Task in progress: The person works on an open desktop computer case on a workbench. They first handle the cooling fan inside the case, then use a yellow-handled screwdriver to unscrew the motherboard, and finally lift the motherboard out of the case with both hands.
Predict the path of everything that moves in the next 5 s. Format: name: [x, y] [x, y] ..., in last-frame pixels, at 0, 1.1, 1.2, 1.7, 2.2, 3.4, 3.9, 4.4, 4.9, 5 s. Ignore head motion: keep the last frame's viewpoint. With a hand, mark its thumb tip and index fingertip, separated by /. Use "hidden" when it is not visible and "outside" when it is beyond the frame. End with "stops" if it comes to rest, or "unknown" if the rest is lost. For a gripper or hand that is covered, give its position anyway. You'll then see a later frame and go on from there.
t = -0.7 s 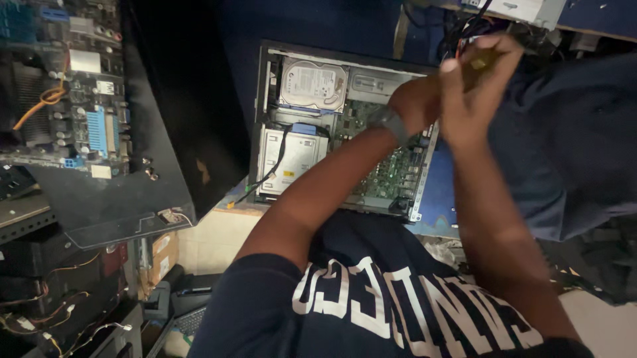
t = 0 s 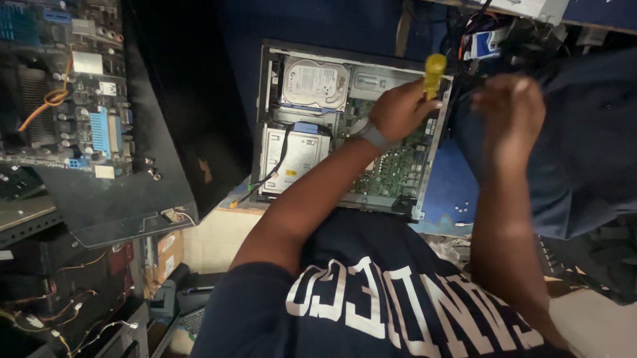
yellow-handled screwdriver: [432, 85] [304, 167] [299, 171] [269, 186] [277, 190] [315, 156] stops
green motherboard: [396, 162] [396, 162] [396, 162] [396, 162] [396, 162] [383, 145] [382, 146] [384, 145] [385, 139] [385, 139]
left hand: [438, 104]/[431, 89] [339, 176]/[331, 171] [333, 179]/[326, 173] [305, 189]/[298, 184] [295, 202]/[299, 181] [309, 179]/[310, 171] stops
right hand: [524, 86]/[502, 86] [412, 185]/[406, 181] [418, 189]/[415, 185] [445, 191]/[447, 193] [432, 180]/[435, 179] [337, 160]/[349, 170] [423, 139]/[423, 138] [427, 135]/[427, 134] [429, 128]/[430, 128] [429, 128]/[431, 127]

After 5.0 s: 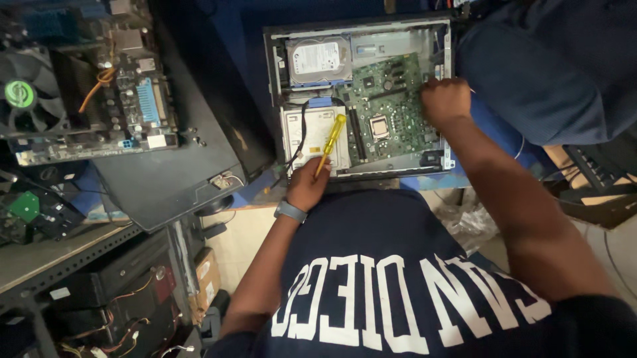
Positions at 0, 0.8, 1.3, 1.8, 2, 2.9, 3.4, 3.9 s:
yellow-handled screwdriver: [330, 145] [328, 144] [328, 139] [326, 139] [326, 137] [352, 41] [313, 70] [301, 73]
green motherboard: [390, 108] [390, 102] [396, 110] [408, 112] [411, 111] [417, 104] [405, 116] [405, 116]
left hand: [328, 166]/[327, 161] [327, 166]/[325, 159] [326, 163]/[324, 157] [325, 161]/[323, 155] [325, 158]/[323, 152] [357, 76]/[360, 63] [322, 107]/[321, 89] [341, 93]/[339, 79]
right hand: [429, 97]/[431, 96] [425, 91]/[429, 85] [432, 96]/[430, 80] [442, 103]/[442, 91] [439, 98]/[440, 87] [437, 100]/[441, 87] [445, 109]/[449, 100] [432, 115]/[440, 103]

